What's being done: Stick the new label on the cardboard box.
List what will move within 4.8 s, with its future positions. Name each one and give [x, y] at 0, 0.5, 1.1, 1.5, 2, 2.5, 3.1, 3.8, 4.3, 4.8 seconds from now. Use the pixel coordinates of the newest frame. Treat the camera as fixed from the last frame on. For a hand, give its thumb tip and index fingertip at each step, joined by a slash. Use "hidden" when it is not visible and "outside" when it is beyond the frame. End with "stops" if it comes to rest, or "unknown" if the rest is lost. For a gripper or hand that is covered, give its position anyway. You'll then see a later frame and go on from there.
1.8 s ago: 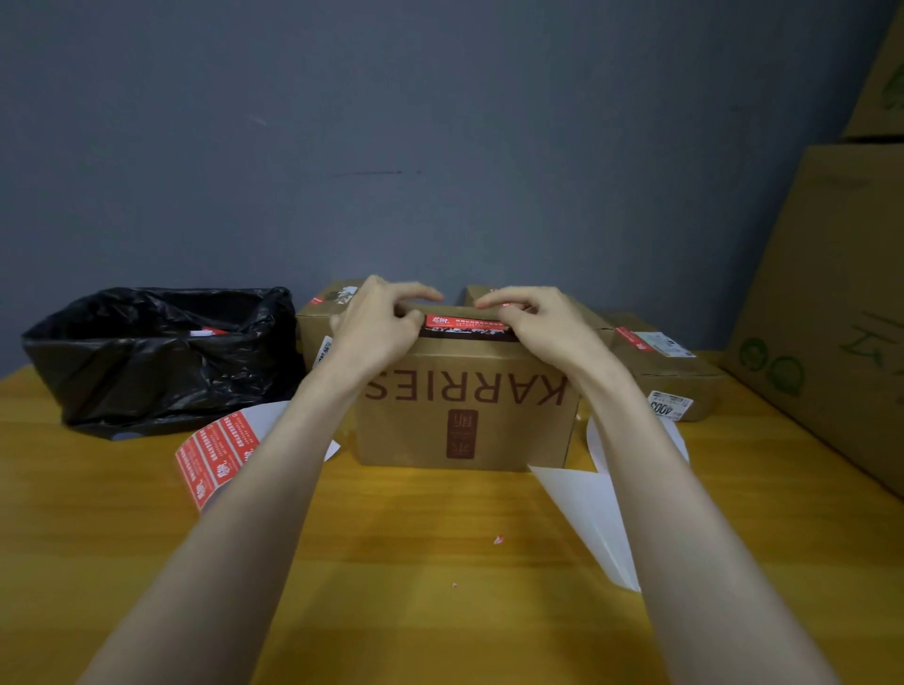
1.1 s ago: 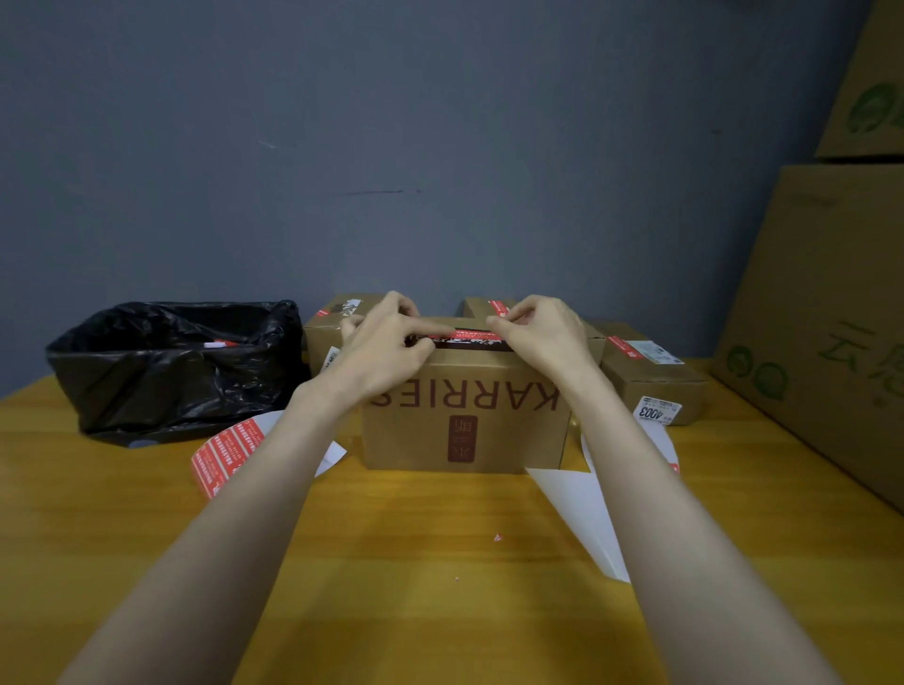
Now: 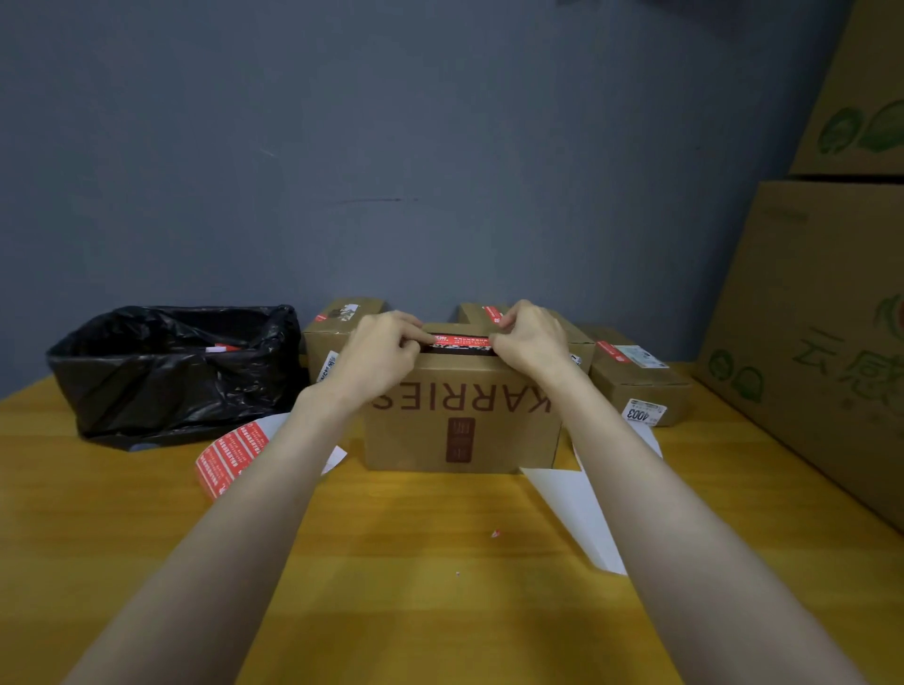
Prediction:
left hand: [406, 331]/[432, 328] [416, 328]/[427, 336] [405, 334]/[419, 338] [401, 331]/[417, 325] [427, 381]/[405, 302] [429, 366]/[397, 306] [367, 324]/[370, 326] [374, 342]/[358, 338] [369, 332]/[362, 348] [412, 324]/[374, 304]
right hand: [498, 335]/[503, 320] [511, 333]/[505, 323] [523, 319]/[506, 317] [510, 335]/[489, 315] [554, 323]/[559, 317] [569, 317]/[565, 340] [553, 349]/[557, 363] [547, 328]/[553, 348] [537, 344]/[543, 352] [502, 312]/[494, 310]

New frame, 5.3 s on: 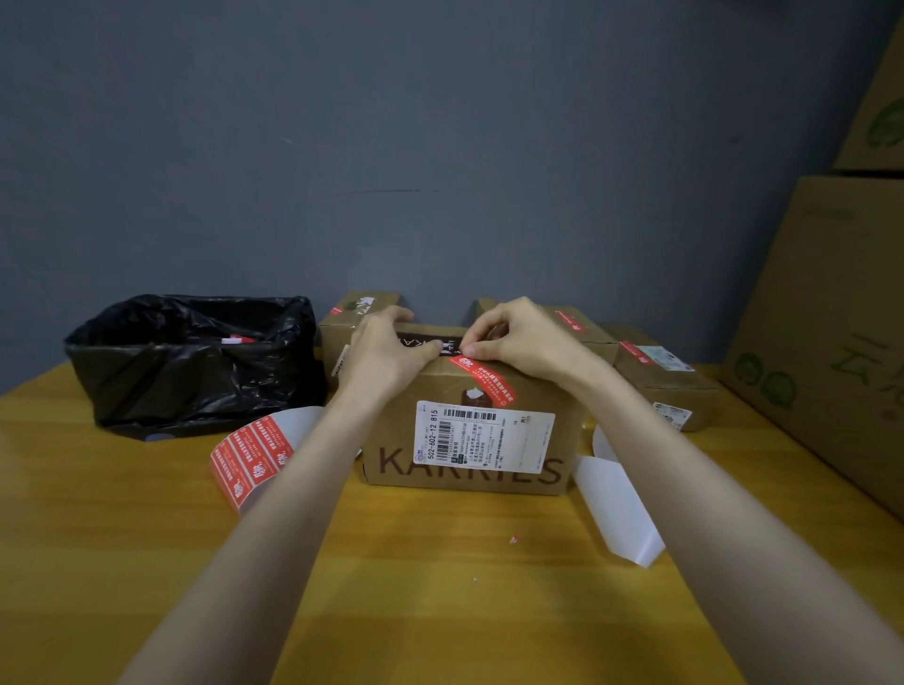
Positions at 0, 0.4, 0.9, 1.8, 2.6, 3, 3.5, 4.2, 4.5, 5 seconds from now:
left hand: [439, 335]/[411, 307] [439, 337]/[412, 310] [440, 336]/[413, 313] [440, 336]/[415, 314] [442, 336]/[417, 316] [441, 335]/[416, 315] [439, 335]/[414, 314] [440, 335]/[415, 316] [441, 336]/[418, 321] [461, 343]/[451, 344]
right hand: [460, 345]/[456, 349] [451, 347]/[453, 356] [454, 344]/[453, 351] [456, 349]/[447, 341] [455, 349]/[455, 356] [460, 347]/[458, 355] [464, 350]/[465, 355] [473, 361]/[469, 349] [470, 361]/[460, 296] [479, 364]/[473, 361]

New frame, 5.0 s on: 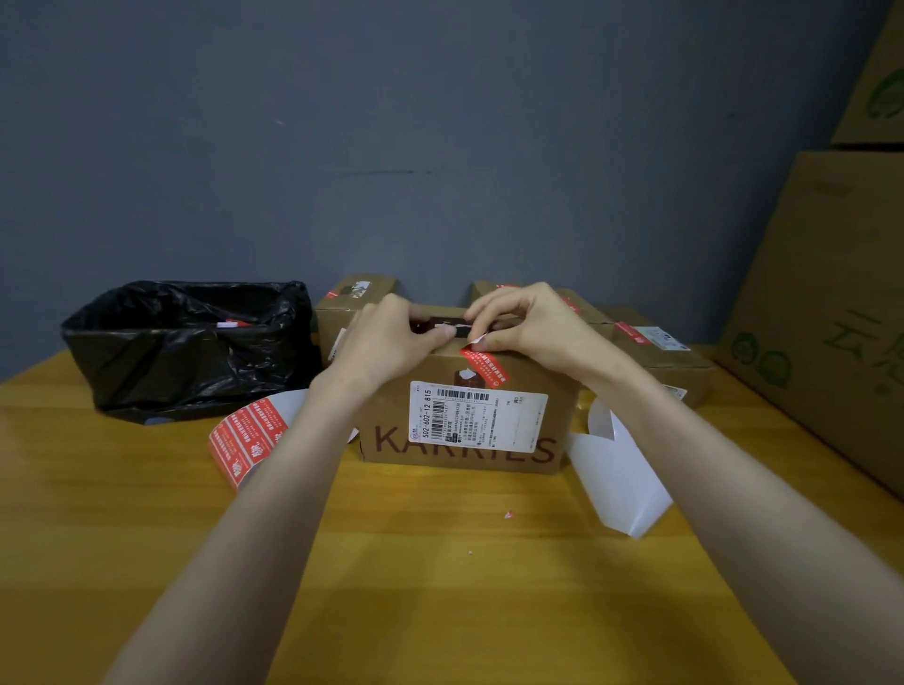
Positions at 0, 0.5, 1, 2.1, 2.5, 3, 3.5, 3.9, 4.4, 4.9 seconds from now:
red sticker label: [484, 366] [484, 364] [486, 364] [489, 361] [489, 360] [501, 363] [506, 367] [516, 369] [521, 372] [540, 350]
left hand: [454, 323]/[445, 324] [457, 327]/[448, 318] [457, 326]/[446, 316] [463, 323]/[430, 313] [464, 324]/[431, 313] [465, 323]/[430, 312] [464, 323]/[429, 314] [464, 323]/[429, 314] [466, 323]/[431, 314] [465, 326]/[433, 287]
right hand: [472, 342]/[466, 339] [477, 344]/[470, 342] [486, 342]/[480, 341] [482, 349]/[503, 344] [489, 351]/[505, 350] [512, 351]/[517, 358] [515, 365]/[526, 365] [519, 366]/[539, 365] [519, 368]/[547, 368] [539, 350]/[555, 338]

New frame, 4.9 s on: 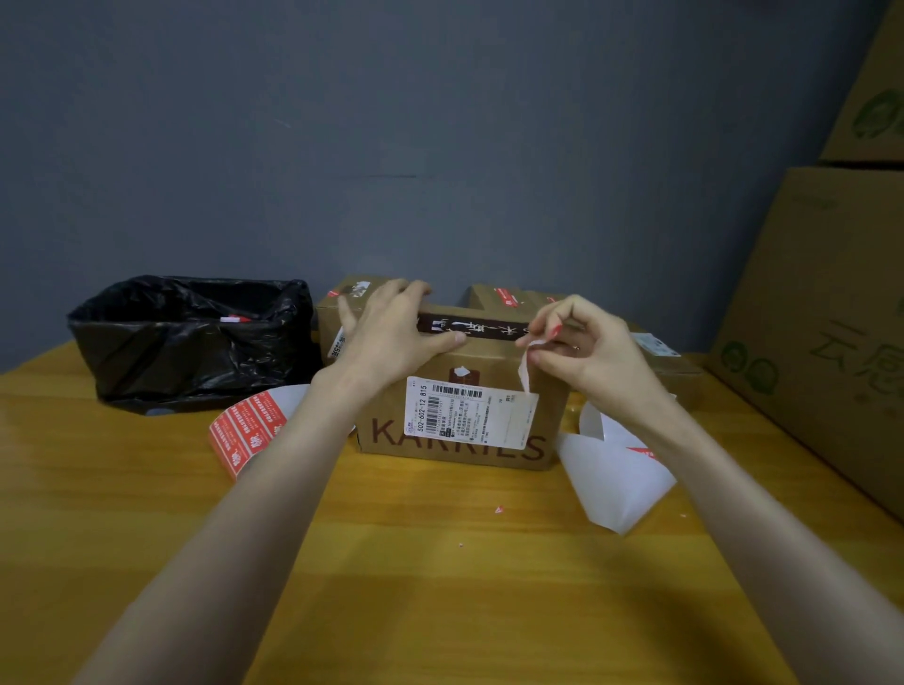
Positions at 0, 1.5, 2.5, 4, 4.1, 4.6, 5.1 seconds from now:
red sticker label: [533, 350] [496, 329] [466, 300] [472, 320] [469, 322] stops
left hand: [461, 326]/[431, 288] [490, 299]/[484, 302] [430, 278]/[432, 283] [448, 306]/[440, 310] [444, 312]/[438, 315] [432, 316]/[437, 324] [443, 320]/[428, 318]
right hand: [531, 350]/[547, 339] [506, 312]/[489, 324] [494, 290]/[496, 292] [490, 318]/[504, 315] [489, 318]/[505, 311] [499, 317]/[506, 310] [501, 320]/[515, 294]

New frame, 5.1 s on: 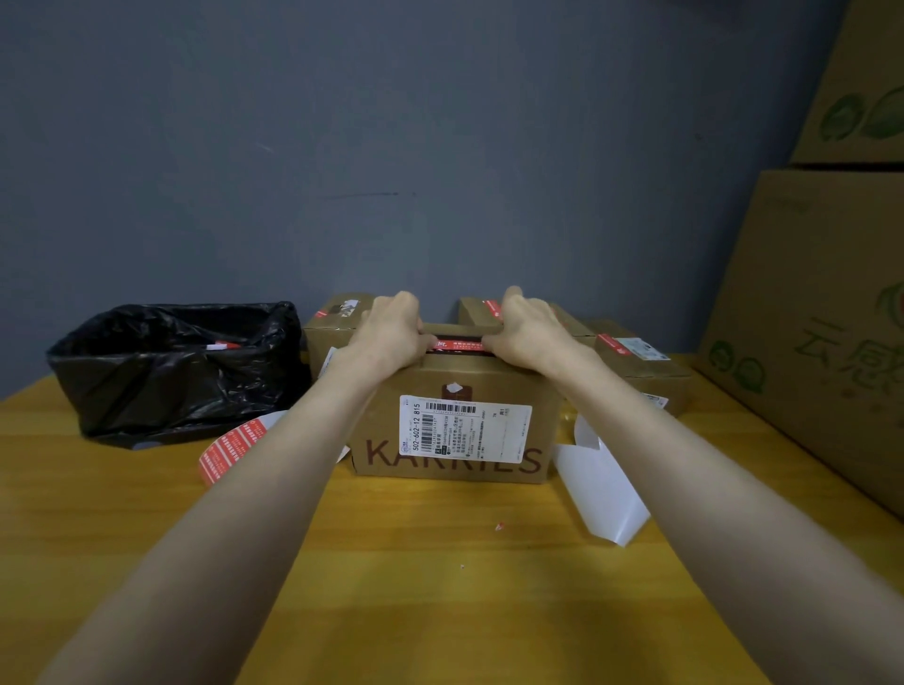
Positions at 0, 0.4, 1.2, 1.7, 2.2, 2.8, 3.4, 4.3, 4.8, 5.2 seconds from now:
KARRIES cardboard box with dark tape: [453, 407] [453, 407] [453, 407] [453, 407] [457, 407] [451, 421] [398, 335] [404, 324] [424, 352] [434, 342]
red sticker label: [458, 345] [426, 288] stops
left hand: [433, 337]/[419, 336] [404, 336]/[451, 330] [401, 351]/[453, 326] [402, 341]/[437, 341] [419, 407]/[421, 320] [411, 398]/[408, 318] [386, 316]/[324, 282] [428, 313]/[389, 300] [438, 316]/[398, 308] [442, 317]/[419, 306]
right hand: [491, 335]/[504, 307] [488, 337]/[455, 323] [496, 348]/[479, 338] [499, 351]/[512, 370] [522, 345]/[503, 328] [545, 316]/[520, 315] [469, 363]/[457, 324] [412, 347]/[442, 288] [442, 359]/[463, 303] [458, 357]/[473, 331]

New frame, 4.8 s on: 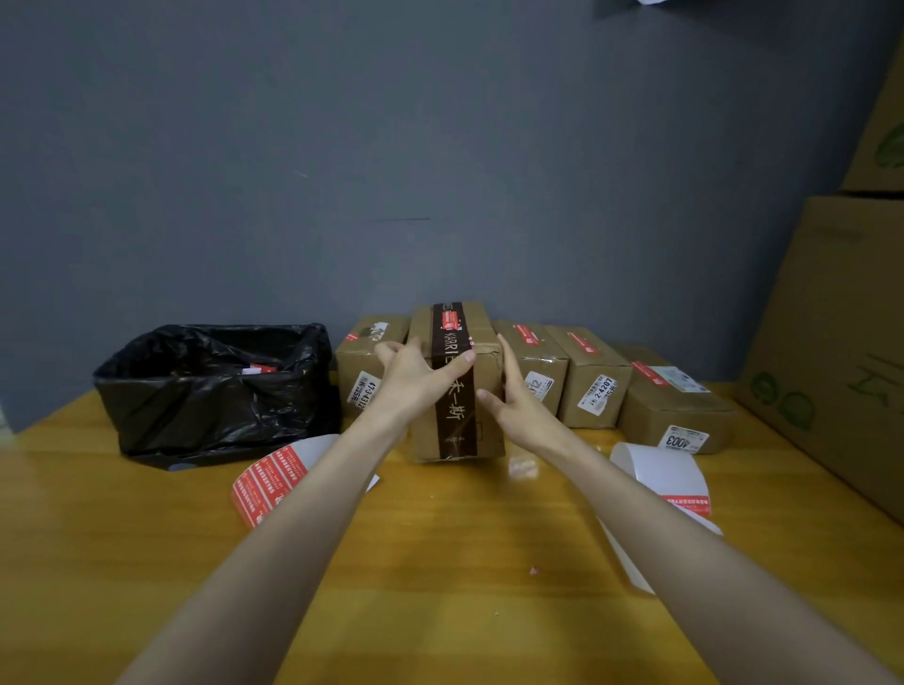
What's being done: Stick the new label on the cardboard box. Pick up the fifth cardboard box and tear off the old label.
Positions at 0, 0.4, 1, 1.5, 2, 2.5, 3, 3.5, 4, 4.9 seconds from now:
small cardboard box with torn label residue: [367, 362] [367, 362] [367, 362] [367, 362] [360, 357] [363, 368] [349, 342] [370, 301] [458, 372] [518, 473]
left hand: [473, 349]/[431, 337] [476, 348]/[452, 335] [452, 340]/[424, 313] [333, 332]/[351, 335] [347, 339]/[370, 346] [355, 325]/[376, 352] [352, 285]/[351, 314] [386, 251]/[375, 272] [411, 282]/[376, 273] [517, 416]/[500, 393]
right hand: [474, 390]/[496, 332] [489, 386]/[505, 359] [492, 391]/[512, 359] [364, 348]/[368, 316] [364, 347]/[377, 337] [368, 356]/[389, 337] [345, 353]/[383, 308] [364, 317]/[428, 267] [506, 344]/[531, 290] [585, 463]/[533, 403]

